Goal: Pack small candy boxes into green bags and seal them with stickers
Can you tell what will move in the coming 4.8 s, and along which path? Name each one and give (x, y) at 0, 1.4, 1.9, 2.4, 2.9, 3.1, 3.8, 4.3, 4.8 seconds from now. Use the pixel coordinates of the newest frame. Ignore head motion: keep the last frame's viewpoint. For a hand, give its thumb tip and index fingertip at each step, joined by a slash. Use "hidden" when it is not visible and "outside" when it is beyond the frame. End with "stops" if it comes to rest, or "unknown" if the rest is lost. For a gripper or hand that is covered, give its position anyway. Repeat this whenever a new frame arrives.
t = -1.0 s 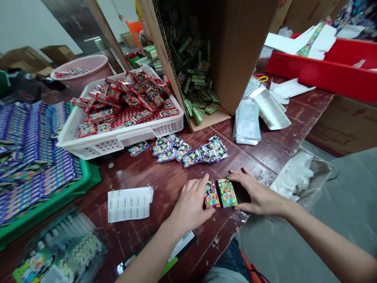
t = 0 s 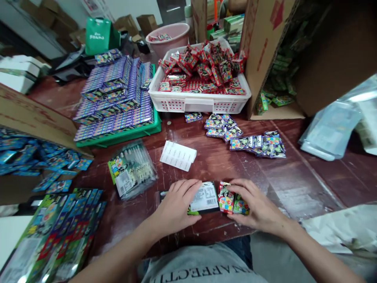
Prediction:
green candy box: (240, 203) (217, 171) (185, 168) hidden hidden hidden hidden hidden hidden
green printed bag: (193, 200) (177, 189) (151, 186) (132, 213) (124, 209) (120, 212) (125, 197) (145, 198) (137, 201)
left hand: (197, 216)/(206, 186) (190, 207)/(190, 177) (186, 199)/(166, 169) (165, 194)/(161, 179) (155, 179)/(161, 177) (158, 182)/(160, 181) (163, 181)/(166, 180) (173, 175)/(174, 176) (171, 182)/(172, 179)
right hand: (230, 215)/(224, 190) (224, 192)/(214, 163) (192, 190)/(186, 161) (178, 184)/(176, 175) (175, 179)/(173, 174) (172, 180)/(173, 179) (172, 166)/(173, 167) (166, 155)/(166, 156) (171, 177)/(166, 159)

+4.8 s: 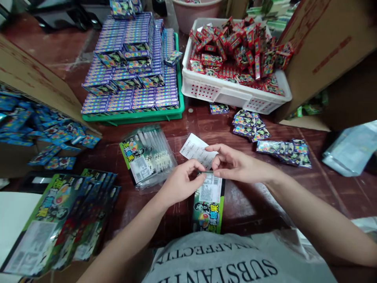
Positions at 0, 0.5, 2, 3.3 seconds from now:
green printed bag: (209, 204) (208, 213) (218, 218) (206, 237)
left hand: (205, 176)/(205, 174) (210, 185)/(206, 179) (205, 183)/(204, 176) (202, 202)/(203, 197)
right hand: (217, 174)/(206, 152) (214, 180)/(210, 156) (231, 189)/(246, 161) (212, 198)/(208, 190)

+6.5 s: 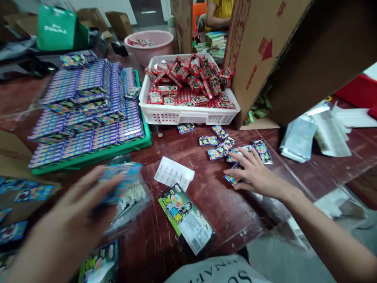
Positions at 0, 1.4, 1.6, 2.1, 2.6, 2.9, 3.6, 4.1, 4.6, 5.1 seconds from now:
green printed bag: (186, 219) (186, 219) (186, 219) (186, 219) (186, 219) (186, 219) (186, 219) (187, 218) (194, 231) (198, 222)
blue candy box: hidden (246, 196) (246, 197) (249, 194) (249, 194) (249, 194) (249, 194) (249, 194) (232, 197) (229, 216)
purple candy box: (234, 178) (260, 194) (257, 195) (253, 200) (253, 200) (253, 200) (249, 198) (246, 197) (241, 199) (234, 211)
bunch of blue candy boxes: (121, 181) (210, 173) stops
red candy box: hidden hidden hidden hidden hidden (270, 143) (281, 196) (266, 202) hidden hidden
green candy box: hidden hidden hidden hidden (265, 114) (302, 179) (298, 197) (286, 196) (274, 195) (274, 195)
left hand: (143, 197)/(153, 175) (243, 208)/(246, 177) (248, 210)/(248, 182) (240, 166)/(242, 141) (231, 100)/(222, 97) (264, 145)/(268, 130) (284, 213)/(285, 174) (188, 228)/(216, 222) (203, 246)/(202, 208) (207, 240)/(209, 206)
right hand: (235, 183)/(225, 170) (270, 206)/(267, 192) (270, 210)/(268, 196) (278, 180)/(280, 151) (268, 121)/(266, 114) (298, 191)/(293, 169) (290, 212)/(283, 178) (257, 223)/(244, 188) (238, 209)/(229, 188) (240, 235)/(227, 195)

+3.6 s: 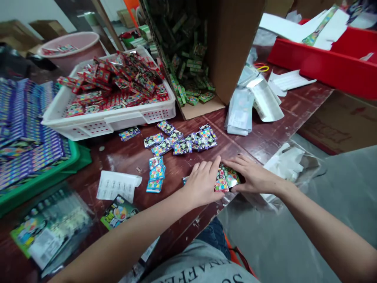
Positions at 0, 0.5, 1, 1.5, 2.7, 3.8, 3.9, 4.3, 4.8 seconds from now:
green printed bag: (130, 228) (139, 230) (157, 235) (160, 226) (162, 224) (165, 222) (162, 219) stops
blue candy box: (186, 181) (186, 181) (172, 196) (162, 220) hidden hidden hidden hidden hidden
purple candy box: (201, 189) (198, 189) (193, 193) (185, 208) (179, 210) hidden hidden hidden hidden
red candy box: (220, 180) (207, 190) hidden hidden (182, 209) (175, 213) (175, 206) (174, 205) hidden
green candy box: (232, 176) (221, 179) (209, 181) (209, 181) (194, 202) (186, 203) (187, 201) (183, 201) (169, 202)
left hand: (226, 195)/(221, 157) (127, 246)/(157, 228) (148, 258)/(144, 218) (153, 250)/(151, 213) (157, 246)/(156, 210) (157, 241)/(155, 206) (155, 238)/(153, 205) (157, 238)/(156, 204) (153, 232)/(144, 205)
right hand: (233, 192)/(223, 161) (200, 214)/(186, 182) (182, 206)/(171, 187) (183, 233)/(162, 198) (196, 222)/(175, 199) (184, 230)/(165, 199) (189, 225)/(171, 189) (196, 210)/(179, 192) (180, 214)/(162, 194)

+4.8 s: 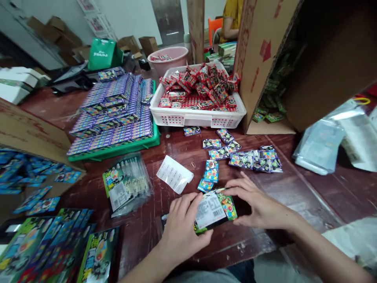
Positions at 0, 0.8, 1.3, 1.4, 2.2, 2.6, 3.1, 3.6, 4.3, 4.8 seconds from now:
white sticker sheet: (174, 174) (174, 174) (174, 174) (174, 174) (174, 174) (180, 166) (189, 166) (183, 170) (174, 161) (174, 161)
green printed bag: (197, 215) (201, 233) (202, 234) (203, 233) (200, 227) (195, 219) (195, 219) (195, 219) (195, 219) (202, 228)
left hand: (202, 225)/(203, 196) (178, 201)/(183, 197) (186, 195)/(189, 194) (188, 196)/(190, 194) (182, 196)/(184, 192) (163, 159)/(162, 149) (168, 153)/(169, 156) (163, 154)/(165, 164) (174, 175)/(169, 164) (186, 194)/(189, 190)
right hand: (235, 222)/(221, 193) (202, 199)/(201, 189) (204, 198)/(199, 190) (203, 198)/(200, 194) (185, 174)/(191, 171) (179, 154)/(182, 154) (191, 150)/(193, 154) (192, 147)/(193, 150) (199, 163)/(200, 139) (191, 191)/(185, 161)

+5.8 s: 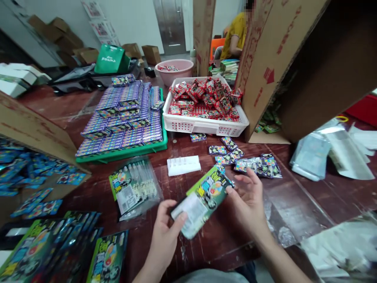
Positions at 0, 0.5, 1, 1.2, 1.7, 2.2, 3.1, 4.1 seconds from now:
green printed bag: (202, 201) (207, 244) (206, 245) (207, 246) (211, 243) (210, 245) (94, 280) outside
green printed bag: hidden hidden hidden hidden hidden hidden (122, 197) (181, 245)
left hand: (187, 212)/(179, 203) (200, 229)/(197, 206) (196, 211)/(196, 209) (198, 206)/(199, 206) (204, 216)/(202, 213) (206, 213)/(205, 210) outside (198, 235)/(202, 215)
right hand: (230, 191)/(247, 170) (218, 209)/(224, 181) (217, 209)/(225, 179) (214, 205)/(224, 173) (228, 205)/(224, 192) (214, 211)/(213, 204) (126, 231)/(116, 220) (200, 218)/(200, 219)

